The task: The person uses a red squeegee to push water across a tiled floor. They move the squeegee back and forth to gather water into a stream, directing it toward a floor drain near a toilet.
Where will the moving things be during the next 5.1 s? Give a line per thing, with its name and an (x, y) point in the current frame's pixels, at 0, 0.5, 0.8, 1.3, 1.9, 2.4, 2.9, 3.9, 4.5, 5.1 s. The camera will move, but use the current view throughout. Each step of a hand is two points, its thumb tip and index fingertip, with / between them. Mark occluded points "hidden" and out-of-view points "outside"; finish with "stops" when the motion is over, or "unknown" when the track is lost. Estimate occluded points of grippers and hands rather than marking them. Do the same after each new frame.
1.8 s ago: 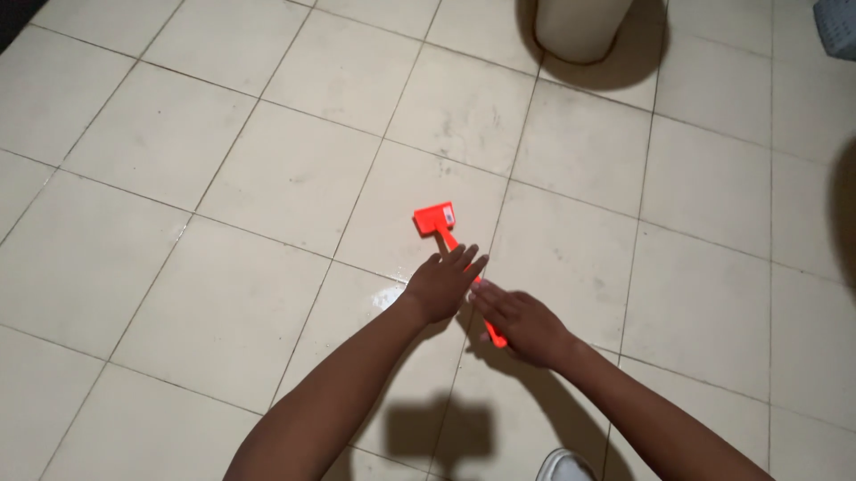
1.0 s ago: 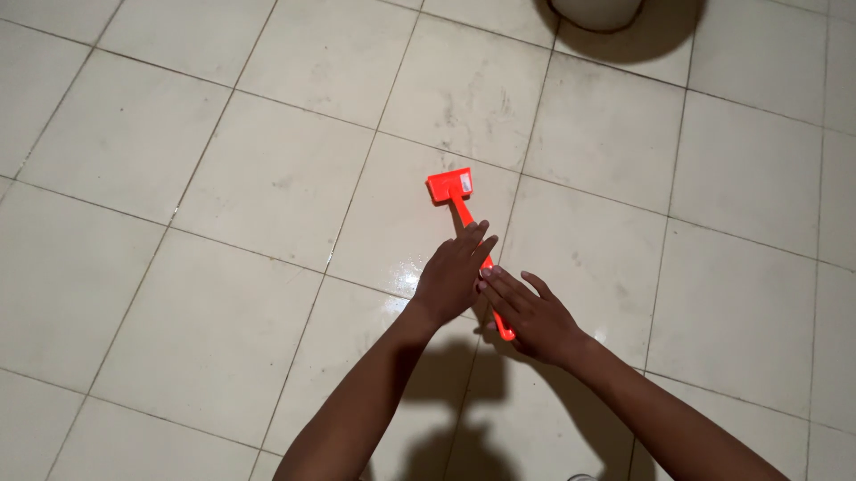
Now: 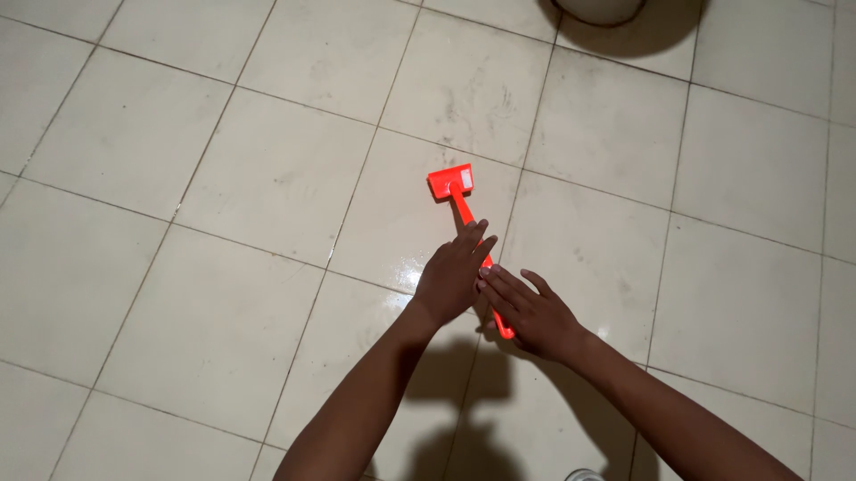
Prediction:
red long-handled squeegee brush: (473, 234) (474, 290) (473, 313) (478, 347) (490, 376) (501, 369) (499, 379) (536, 344) (564, 283) (562, 304)
left hand: (478, 278)/(493, 238) (474, 331)/(490, 291) (473, 350)/(488, 309) (470, 369)/(489, 327) (470, 385)/(496, 343) (462, 390)/(491, 344) (464, 390)/(487, 344) (465, 382)/(492, 335) (475, 332)/(504, 294) (517, 327)/(558, 289)
right hand: (495, 322)/(482, 280) (500, 381)/(482, 336) (505, 396)/(481, 361) (499, 434)/(484, 390) (509, 456)/(492, 412) (508, 441)/(498, 393) (517, 446)/(497, 412) (519, 416)/(521, 373) (545, 351)/(551, 306) (538, 394)/(550, 336)

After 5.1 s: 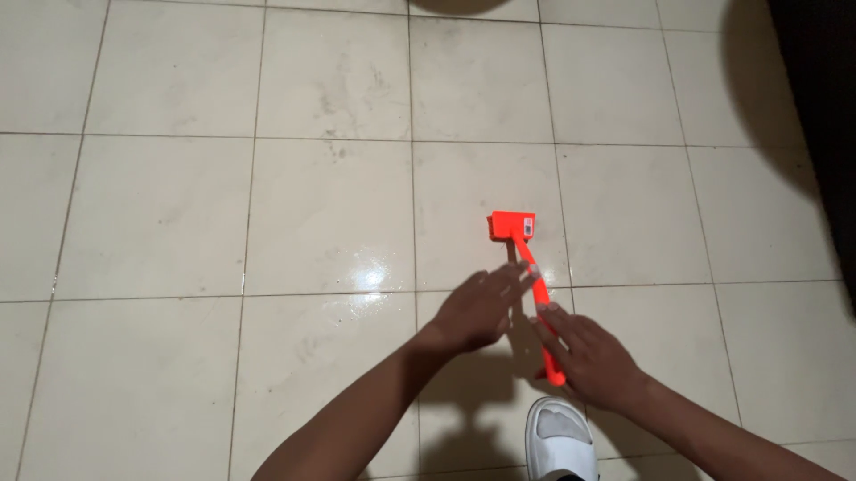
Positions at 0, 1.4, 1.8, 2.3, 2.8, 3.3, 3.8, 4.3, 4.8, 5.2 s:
red long-handled squeegee brush: (538, 283) (540, 236) (500, 229) (431, 244) (453, 253) (441, 291) (422, 278) (421, 293) (439, 314) (466, 328)
left hand: (502, 315)/(531, 270) (482, 327)/(500, 277) (432, 335)/(442, 283) (422, 333)/(424, 280) (412, 328)/(415, 277) (412, 327)/(413, 274) (407, 311)/(399, 267) (407, 324)/(402, 279) (413, 339)/(411, 289) (419, 345)/(423, 297)
right hand: (536, 370)/(535, 317) (543, 298)/(539, 257) (516, 294)/(505, 259) (465, 311)/(444, 273) (485, 318)/(467, 283) (487, 358)/(462, 322) (462, 331)/(432, 311) (453, 360)/(433, 327) (471, 382)/(450, 350) (494, 397)/(477, 362)

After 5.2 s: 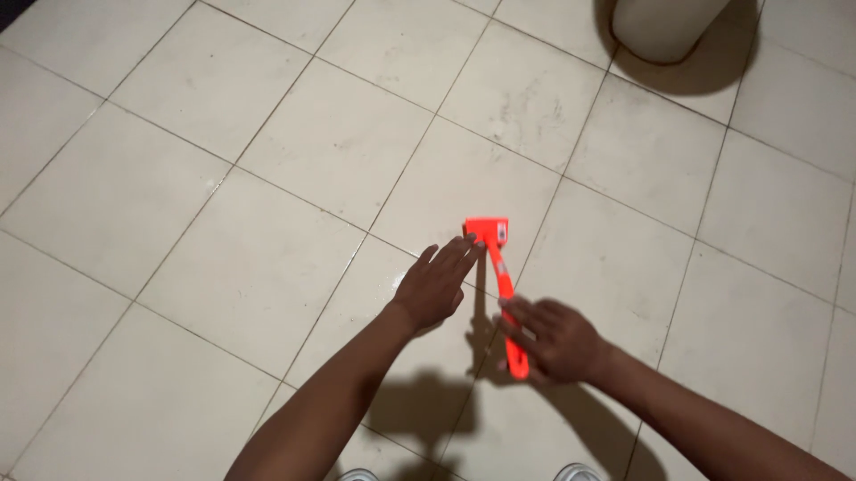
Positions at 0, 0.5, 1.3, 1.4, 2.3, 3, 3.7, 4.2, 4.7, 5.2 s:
red long-handled squeegee brush: (503, 281) (515, 269) (538, 258) (528, 277) (480, 282) (464, 270) (486, 310) (492, 329) (495, 317) (519, 297)
left hand: (455, 289)/(477, 247) (457, 298)/(480, 253) (485, 316)/(515, 272) (490, 315)/(516, 271) (446, 292)/(467, 245) (430, 292)/(446, 244) (438, 291)/(460, 246) (444, 295)/(467, 250) (448, 298)/(471, 252) (458, 307)/(483, 264)
right hand: (501, 353)/(501, 312) (524, 337)/(509, 301) (548, 328)/(532, 282) (542, 346)/(523, 300) (482, 352)/(480, 308) (466, 339)/(462, 295) (483, 369)/(481, 327) (491, 390)/(489, 345) (482, 385)/(487, 340) (500, 356)/(509, 313)

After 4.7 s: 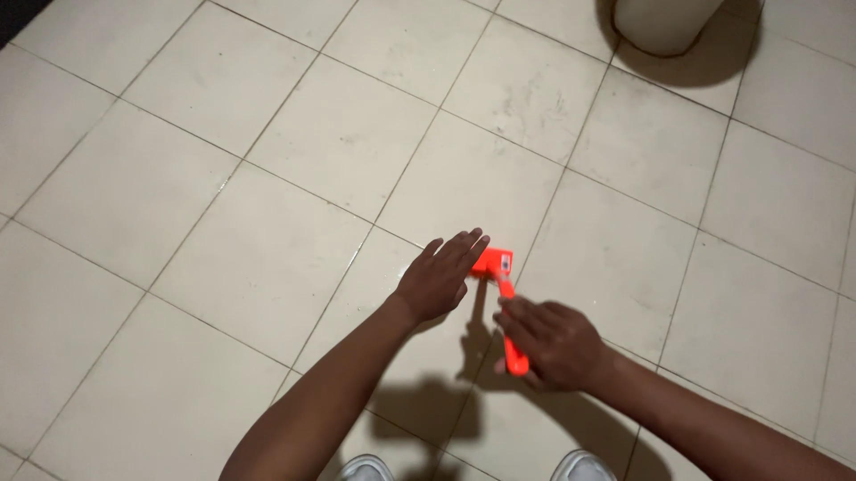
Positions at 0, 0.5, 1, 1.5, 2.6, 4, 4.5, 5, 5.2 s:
red long-handled squeegee brush: (508, 297) (531, 276) (557, 254) (564, 233) (513, 223) (447, 200) (437, 196) (456, 181) (461, 219)
left hand: (460, 284)/(481, 238) (471, 293)/(494, 250) (467, 300)/(491, 254) (468, 301)/(494, 256) (453, 282)/(474, 234) (413, 254)/(422, 206) (414, 249)/(417, 200) (424, 248)/(431, 201) (438, 241)/(441, 202)
right hand: (498, 363)/(501, 319) (514, 334)/(522, 292) (548, 313)/(545, 276) (557, 296)/(553, 257) (525, 276)/(509, 242) (460, 259)/(445, 228) (456, 255)/(435, 223) (461, 243)/(453, 206) (465, 273)/(458, 238)

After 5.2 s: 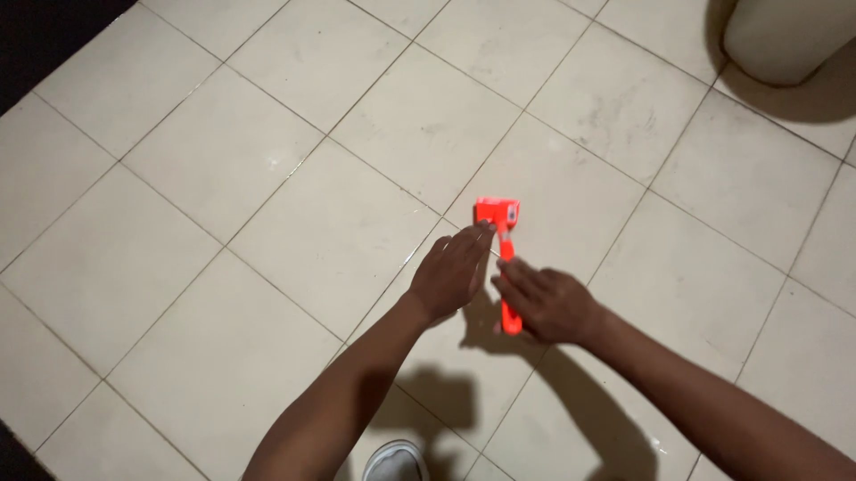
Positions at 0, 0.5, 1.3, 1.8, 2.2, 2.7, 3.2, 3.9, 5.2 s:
red long-handled squeegee brush: (507, 253) (539, 265) (606, 274) (619, 288) (610, 299) (655, 252) (649, 235) (647, 211) (665, 127)
left hand: (478, 268)/(489, 229) (491, 281)/(515, 235) (510, 305)/(545, 266) (519, 315)/(552, 276) (560, 312)/(590, 278) (619, 307)/(655, 272) (609, 283)/(639, 250) (607, 264)/(641, 230) (614, 167)/(652, 129)
right hand: (502, 308)/(500, 272) (529, 316)/(528, 283) (584, 339)/(588, 302) (584, 354)/(602, 315) (594, 364)/(596, 332) (629, 326)/(640, 288) (608, 309)/(624, 270) (608, 282)/(622, 250) (633, 182)/(659, 143)

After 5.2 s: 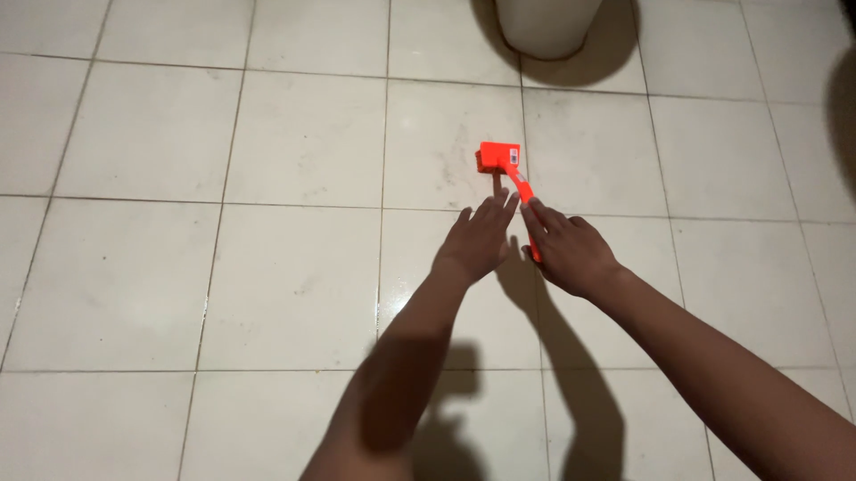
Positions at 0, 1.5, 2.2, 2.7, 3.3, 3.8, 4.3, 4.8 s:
red long-handled squeegee brush: (526, 192) (470, 248) (491, 197) (488, 166) (440, 187) (460, 192) (508, 186) (519, 204)
left hand: (502, 241)/(514, 196) (473, 272)/(477, 237) (484, 235)/(498, 192) (438, 232)/(440, 186) (416, 229)/(418, 188) (427, 240)/(438, 197) (434, 243)/(449, 204) (457, 246)/(475, 207)
right hand: (529, 254)/(529, 208) (475, 331)/(473, 270) (489, 271)/(493, 221) (483, 224)/(494, 178) (440, 250)/(438, 200) (469, 268)/(467, 213) (525, 264)/(511, 213) (520, 268)/(527, 216)

